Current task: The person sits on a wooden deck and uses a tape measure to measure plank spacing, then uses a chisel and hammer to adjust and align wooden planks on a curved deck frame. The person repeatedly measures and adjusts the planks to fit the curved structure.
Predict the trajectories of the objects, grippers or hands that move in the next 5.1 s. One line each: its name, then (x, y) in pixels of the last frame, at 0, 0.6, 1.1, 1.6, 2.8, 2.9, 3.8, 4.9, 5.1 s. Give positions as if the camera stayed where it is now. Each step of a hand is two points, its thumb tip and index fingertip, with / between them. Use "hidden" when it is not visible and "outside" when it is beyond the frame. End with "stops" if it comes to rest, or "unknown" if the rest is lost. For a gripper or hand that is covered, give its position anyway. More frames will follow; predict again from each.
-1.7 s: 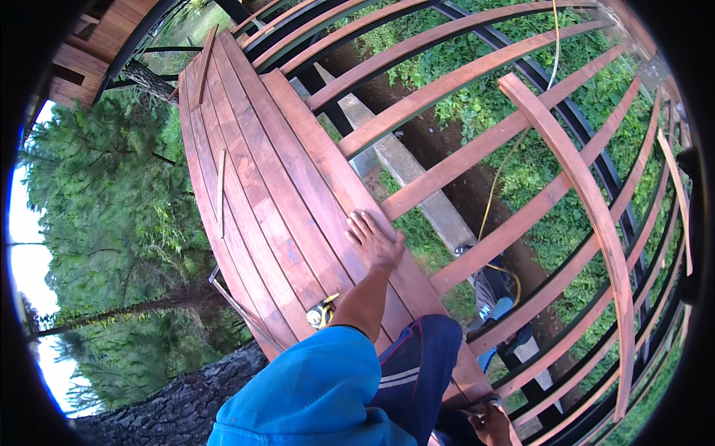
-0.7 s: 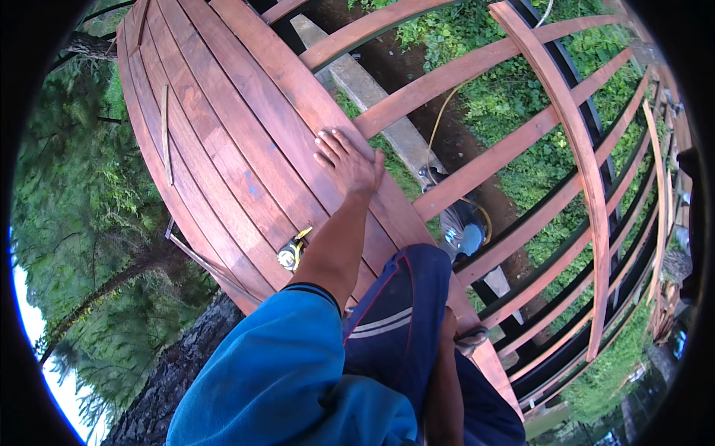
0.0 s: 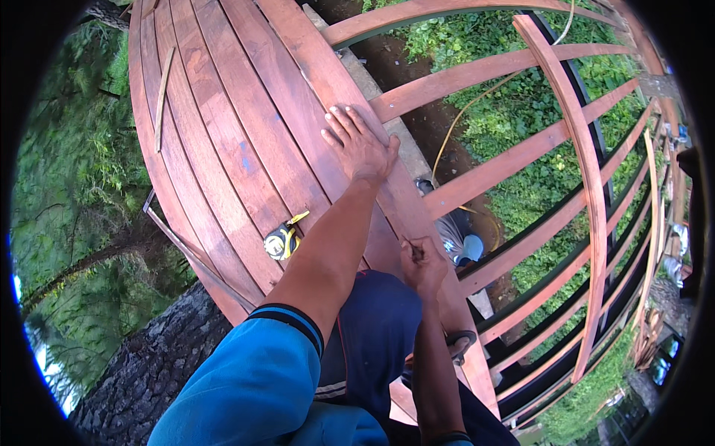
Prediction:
small dark spacer strip: (416, 252) (401, 242) (396, 237) (395, 237) hidden hidden hidden (394, 236) (394, 236)
left hand: (393, 136)/(345, 109) (398, 132)/(351, 105) (410, 154)/(385, 141) (411, 165)/(399, 138) (216, 93)/(195, 104) (222, 82)/(192, 93) (234, 95)/(193, 99) (195, 39)/(172, 45) (232, 17)/(215, 14)
right hand: (405, 245)/(412, 247) (396, 234)/(401, 235) (395, 234)/(399, 238) (391, 237)/(403, 231) (392, 242)/(406, 227) (394, 246)/(409, 230) (528, 167)/(526, 142) (294, 81)/(328, 66) (299, 72)/(331, 56)

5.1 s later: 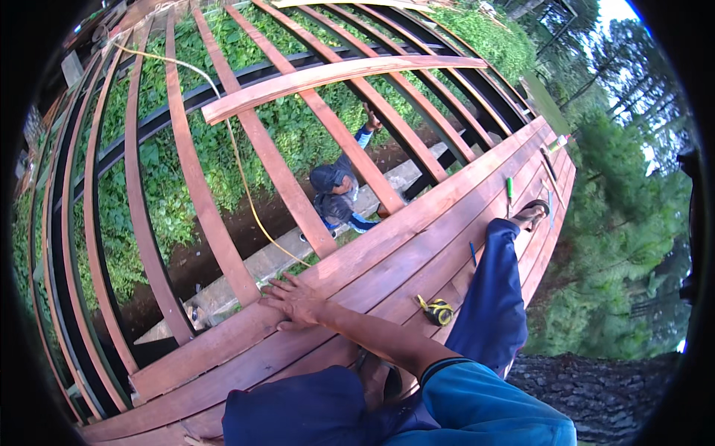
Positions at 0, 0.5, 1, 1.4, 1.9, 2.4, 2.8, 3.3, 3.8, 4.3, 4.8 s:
left hand: (191, 407)/(185, 425) (162, 391)/(150, 395) (178, 317)/(163, 307) (191, 340)/(170, 327) (175, 323)/(164, 328) (190, 322)/(182, 324) (194, 322)/(183, 327) (190, 330)/(176, 334) (191, 330)/(175, 335) (185, 327)/(176, 334) (191, 328)/(177, 336)
right hand: (281, 328)/(262, 299) (290, 314)/(286, 287) (281, 269)/(294, 244) (289, 284)/(304, 260) (288, 280)/(306, 266) (289, 279)/(310, 275) (292, 278)/(311, 275) stops

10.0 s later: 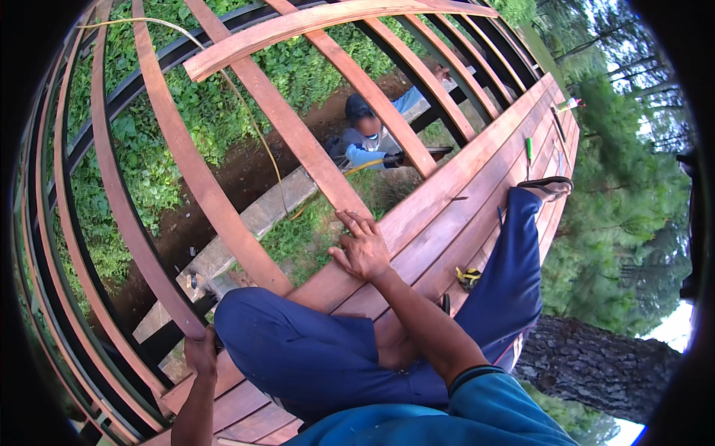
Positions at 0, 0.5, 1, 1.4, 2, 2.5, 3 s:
left hand: (212, 327)/(196, 330) (205, 323)/(194, 330) (184, 324)/(183, 327) (177, 321)/(173, 331) (202, 310)/(195, 323) (205, 343)/(201, 355) (209, 347)/(205, 359)
right hand: (330, 250)/(345, 244) (327, 246)/(342, 241) (322, 249)/(330, 236) (324, 256)/(329, 240) (344, 235)/(351, 225) (320, 241)/(338, 237) (323, 247)/(339, 245)

